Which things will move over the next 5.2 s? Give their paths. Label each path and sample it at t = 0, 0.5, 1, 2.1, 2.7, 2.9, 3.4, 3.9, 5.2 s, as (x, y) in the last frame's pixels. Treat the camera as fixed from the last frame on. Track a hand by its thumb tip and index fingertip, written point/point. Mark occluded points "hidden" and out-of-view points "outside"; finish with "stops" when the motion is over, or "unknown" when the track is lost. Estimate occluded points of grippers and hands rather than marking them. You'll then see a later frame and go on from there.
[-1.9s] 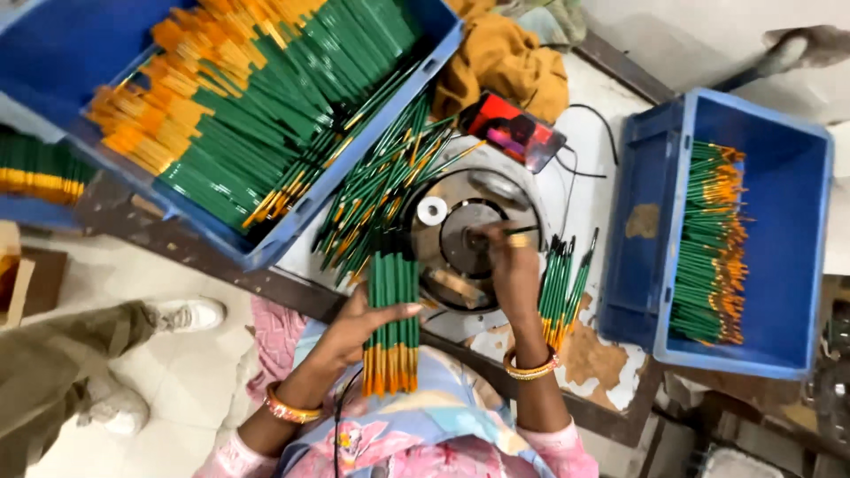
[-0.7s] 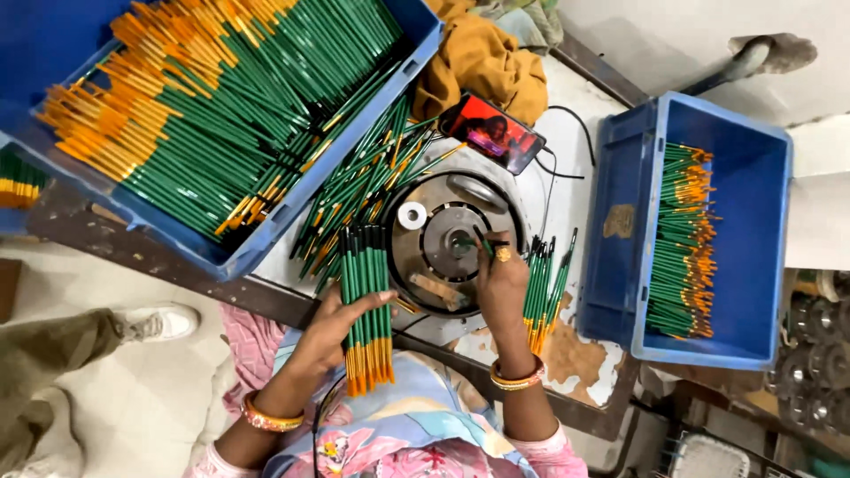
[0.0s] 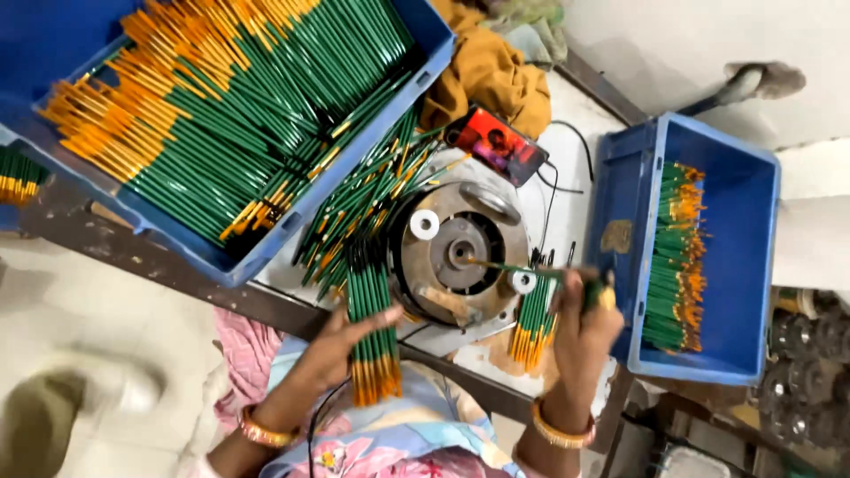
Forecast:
bunch of green paintbrushes with orange tips: (372, 321) (352, 318) (371, 330) (351, 313) (355, 319) (368, 327) (346, 308) (369, 317) (353, 330)
bunch of green paintbrushes with orange tips: (584, 284) (491, 263) (536, 268) (484, 257) (529, 284) (580, 294) (485, 256) (493, 287) (485, 266)
left hand: (392, 307)/(385, 289) (376, 303)/(370, 297) (392, 321)/(385, 300) (373, 304)/(365, 291) (389, 322)/(382, 293) (387, 311)/(381, 297) (369, 295)/(365, 285) (391, 322)/(386, 292) (376, 317)/(372, 308)
right hand: (567, 269)/(558, 272) (482, 263)/(490, 258) (494, 260)/(489, 259) (476, 262)/(487, 250) (492, 285)/(488, 281) (547, 267)/(541, 267) (474, 258)/(485, 251) (462, 274)/(463, 267) (471, 273)/(477, 255)

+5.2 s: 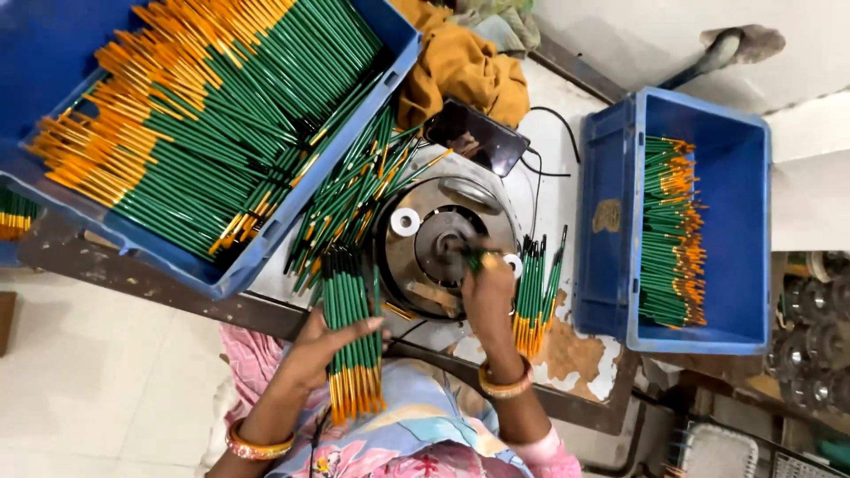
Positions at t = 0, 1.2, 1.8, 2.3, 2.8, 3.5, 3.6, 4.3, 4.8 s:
bunch of green paintbrushes with orange tips: (351, 332) (344, 318) (355, 324) (341, 313) (350, 328) (355, 326) (352, 330) (345, 331) (343, 329)
bunch of green paintbrushes with orange tips: (477, 259) (469, 253) (509, 287) (473, 253) (461, 253) (506, 272) (468, 259) (468, 255) (556, 265)
left hand: (372, 317)/(369, 309) (360, 302)/(357, 290) (388, 324)/(381, 299) (363, 305)/(358, 298) (369, 310)/(368, 303) (375, 323)/(373, 310) (373, 311)/(372, 298) (367, 314)/(363, 302) (366, 308)/(362, 290)
right hand: (464, 267)/(468, 248) (461, 255)/(471, 244) (474, 289)/(474, 284) (470, 268)/(475, 245) (463, 263)/(469, 241) (487, 264)/(495, 257) (468, 264)/(476, 249) (459, 268)/(467, 248) (527, 260)/(525, 257)

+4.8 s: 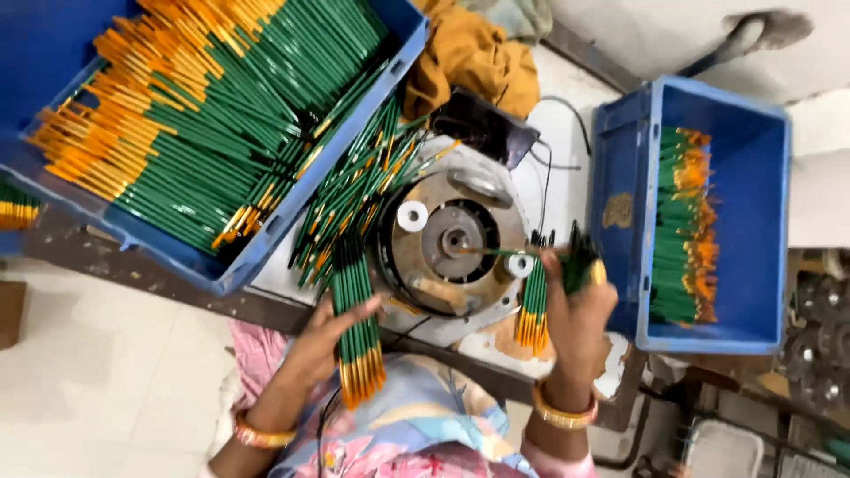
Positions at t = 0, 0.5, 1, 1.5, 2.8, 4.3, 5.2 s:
bunch of green paintbrushes with orange tips: (576, 266) (488, 250) (512, 261) (562, 281) (585, 267) (580, 269) (494, 245)
right hand: (547, 260)/(544, 256) (481, 254)/(492, 244) (477, 259)/(480, 244) (525, 254)/(531, 248) (542, 262)/(543, 259) (547, 249)/(557, 244) (477, 255)/(492, 238)

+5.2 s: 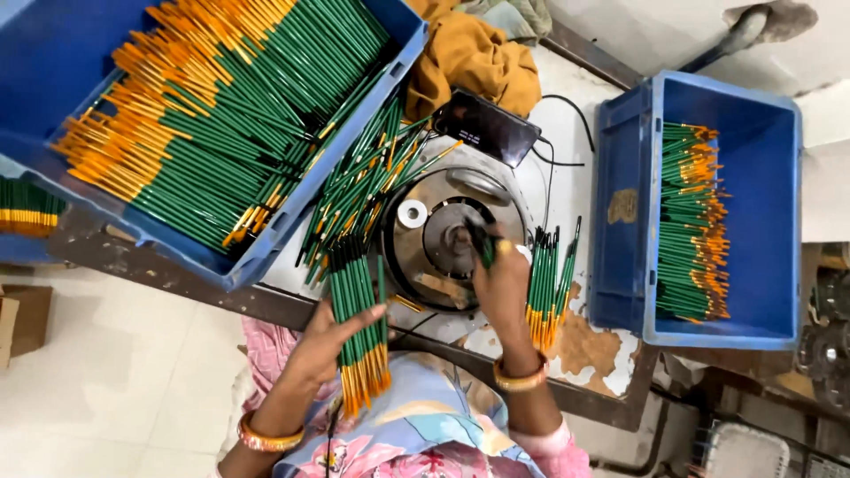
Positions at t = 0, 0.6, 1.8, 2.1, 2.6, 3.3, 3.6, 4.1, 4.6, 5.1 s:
bunch of green paintbrushes with orange tips: (357, 324) (361, 313) (356, 318) (358, 316) (351, 317) (372, 348) (372, 346) (228, 202) hidden hidden
bunch of green paintbrushes with orange tips: (483, 244) (559, 264) (557, 270) (481, 249) (475, 249) (483, 302) (482, 299) (468, 346) (460, 317) (467, 337)
left hand: (376, 311)/(376, 296) (376, 304)/(370, 286) (387, 311)/(377, 281) (376, 303)/(376, 295) (365, 296)/(365, 289) (403, 352)/(403, 331) (400, 351)/(395, 325) (258, 189)/(238, 172) (209, 159)/(221, 111) (445, 340)/(458, 316)
right hand: (468, 255)/(481, 238) (522, 244)/(530, 234) (503, 273)/(505, 264) (487, 258)/(497, 240) (470, 254)/(481, 238) (452, 284)/(457, 292) (449, 284)/(456, 288) (449, 322)/(454, 318) (442, 340)/(446, 338) (473, 371)/(482, 327)

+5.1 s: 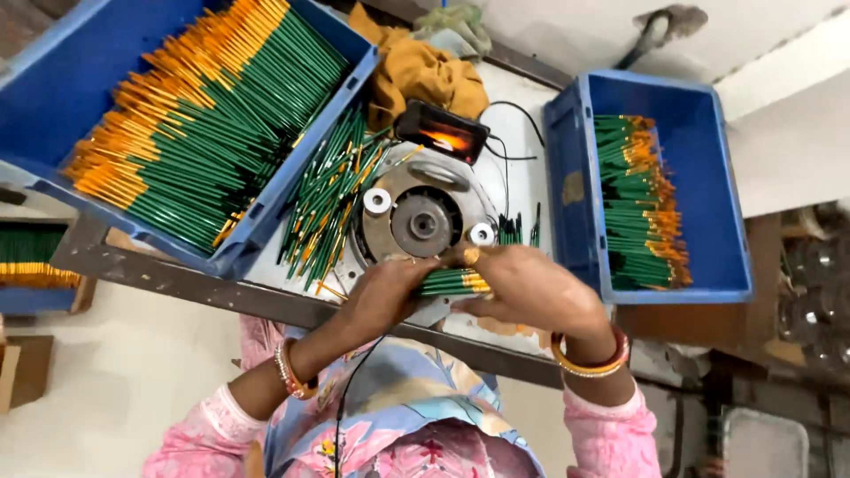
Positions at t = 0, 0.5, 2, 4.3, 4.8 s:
bunch of green paintbrushes with orange tips: (449, 281) (451, 294) (461, 320) hidden hidden
thick bunch of green paintbrushes with orange tips: hidden hidden hidden (168, 161) (142, 143)
left hand: (434, 294)/(443, 270) (450, 331)/(455, 323) (460, 370)/(458, 353) (208, 176)/(223, 131) (201, 151)/(222, 121)
right hand: (451, 300)/(457, 262) (448, 305)/(440, 278) (436, 344)/(428, 299) (616, 255)/(626, 268) (583, 253)/(608, 239)

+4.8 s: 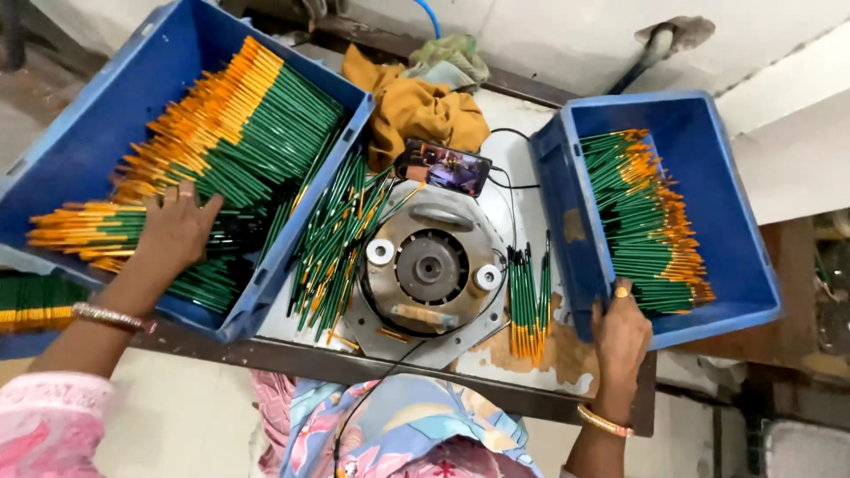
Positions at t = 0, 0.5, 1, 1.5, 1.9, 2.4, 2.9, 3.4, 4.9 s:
thick bunch of green paintbrushes with orange tips: (139, 231) (135, 230) (170, 197) (137, 184) (152, 185) (258, 310) (375, 381) (374, 381) (361, 384)
left hand: (200, 229)/(220, 197) (192, 248)/(193, 209) (215, 209)/(197, 164) (144, 149)/(101, 131) (151, 151)/(112, 145) (239, 277)/(232, 259) (387, 348)/(386, 315) (399, 365)/(389, 326) (382, 355)/(355, 315)
right hand: (598, 299)/(622, 284) (593, 289)/(613, 282) (594, 280)/(616, 275) (588, 273)/(614, 279) (588, 275)/(620, 273) (505, 278)/(523, 255) (354, 322)/(347, 302) (404, 352)/(420, 332) (460, 291)/(451, 289)

